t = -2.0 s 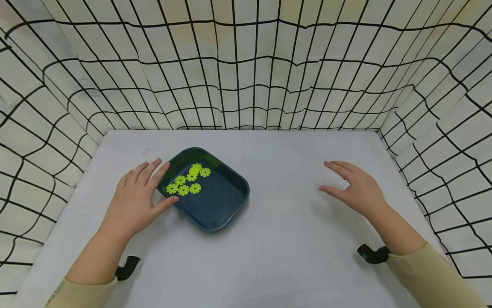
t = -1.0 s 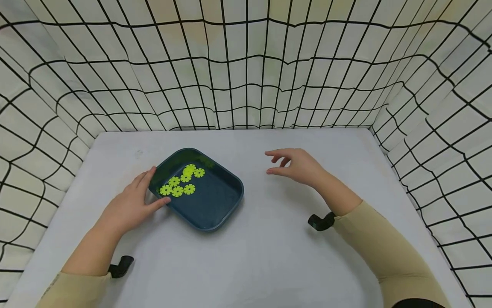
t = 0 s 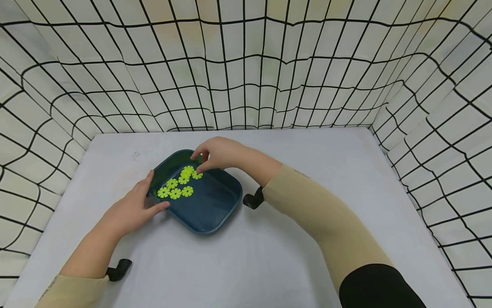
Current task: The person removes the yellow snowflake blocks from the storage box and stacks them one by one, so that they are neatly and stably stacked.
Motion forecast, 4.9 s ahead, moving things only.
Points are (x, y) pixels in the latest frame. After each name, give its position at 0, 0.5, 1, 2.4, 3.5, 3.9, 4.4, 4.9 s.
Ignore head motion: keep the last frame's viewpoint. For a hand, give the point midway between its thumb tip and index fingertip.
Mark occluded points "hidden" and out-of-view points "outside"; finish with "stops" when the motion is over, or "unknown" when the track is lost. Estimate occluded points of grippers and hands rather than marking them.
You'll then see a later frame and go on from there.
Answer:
yellow snowflake block: (188, 191) (188, 191) (188, 191) (189, 190) (206, 169) (237, 162) (264, 167) (269, 169)
right hand: (185, 167) (166, 181) (176, 191) (180, 193) (194, 169) (225, 162) (253, 168) (257, 170)

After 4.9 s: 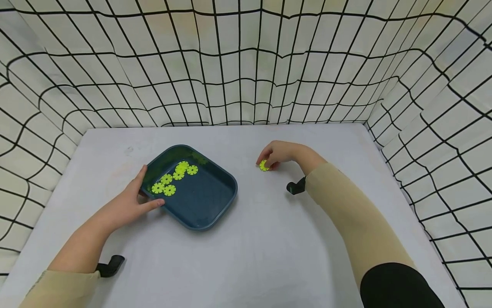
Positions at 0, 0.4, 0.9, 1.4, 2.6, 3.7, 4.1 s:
right hand: (252, 166) (252, 167) (252, 167) (251, 167) (241, 157) (172, 163) (163, 176)

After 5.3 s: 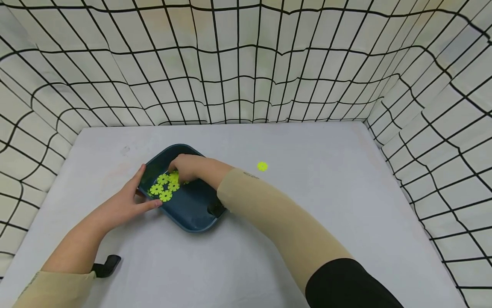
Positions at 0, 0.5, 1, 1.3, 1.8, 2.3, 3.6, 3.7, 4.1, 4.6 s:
yellow snowflake block: (175, 176) (176, 177) (177, 178) (177, 175) (177, 176) (184, 177) (261, 165) stops
right hand: (165, 178) (166, 180) (170, 180) (170, 179) (166, 179) (171, 173) (249, 160) (251, 160) stops

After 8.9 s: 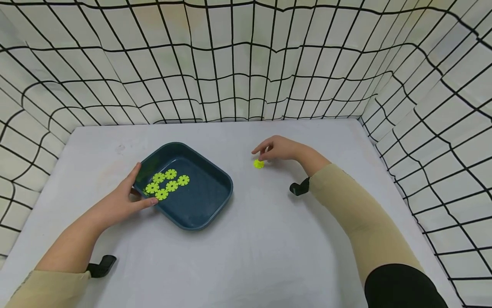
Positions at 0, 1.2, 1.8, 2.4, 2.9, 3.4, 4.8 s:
right hand: (246, 157) (191, 154) (162, 169) (160, 183) (165, 188) (170, 187) (176, 188)

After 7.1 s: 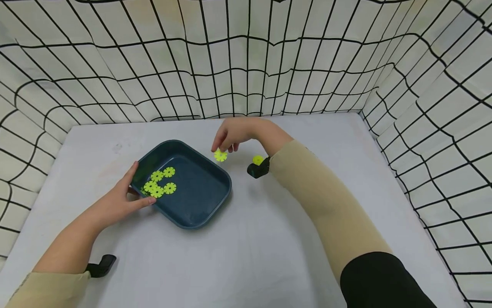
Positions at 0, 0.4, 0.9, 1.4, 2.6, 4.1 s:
yellow snowflake block: (221, 155) (254, 157) (258, 158) stops
right hand: (209, 152) (242, 153) (248, 155) (248, 154) (247, 157) (248, 161)

